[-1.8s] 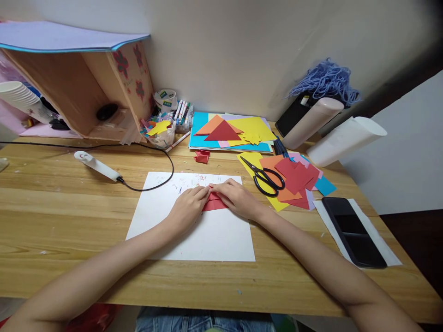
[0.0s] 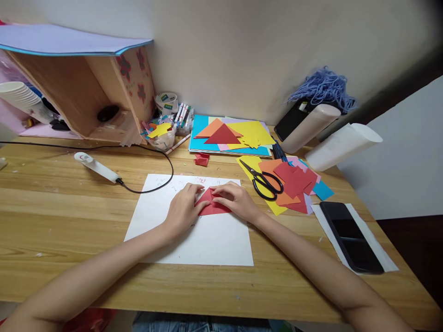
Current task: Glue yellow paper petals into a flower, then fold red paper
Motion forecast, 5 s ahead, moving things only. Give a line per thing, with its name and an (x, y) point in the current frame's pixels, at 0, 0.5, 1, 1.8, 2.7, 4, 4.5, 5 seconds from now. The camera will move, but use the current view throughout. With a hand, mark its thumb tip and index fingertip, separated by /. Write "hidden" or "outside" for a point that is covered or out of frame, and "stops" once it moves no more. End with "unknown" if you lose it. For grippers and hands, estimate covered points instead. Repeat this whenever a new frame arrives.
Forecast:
left hand: (207, 201)/(204, 191) (205, 197)/(206, 197) (200, 204)/(203, 208) (206, 198)/(199, 202) (204, 199)/(210, 189) (208, 197)/(212, 198) (207, 191)/(211, 194) (212, 197)/(214, 199)
right hand: (215, 202)/(213, 196) (219, 196)/(216, 195) (220, 204)/(215, 207) (217, 194)/(222, 198) (219, 195)/(221, 194) (222, 193)/(219, 194) (221, 195)/(213, 190) (218, 196)/(217, 198)

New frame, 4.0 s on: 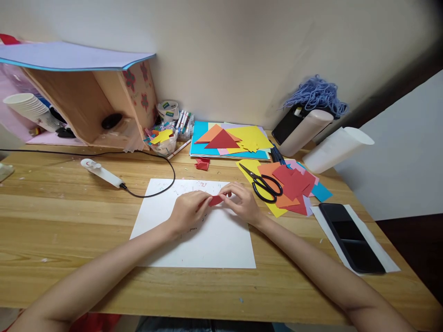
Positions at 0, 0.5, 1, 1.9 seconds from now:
red folded paper: (215, 200) (212, 202) (214, 207) (215, 210)

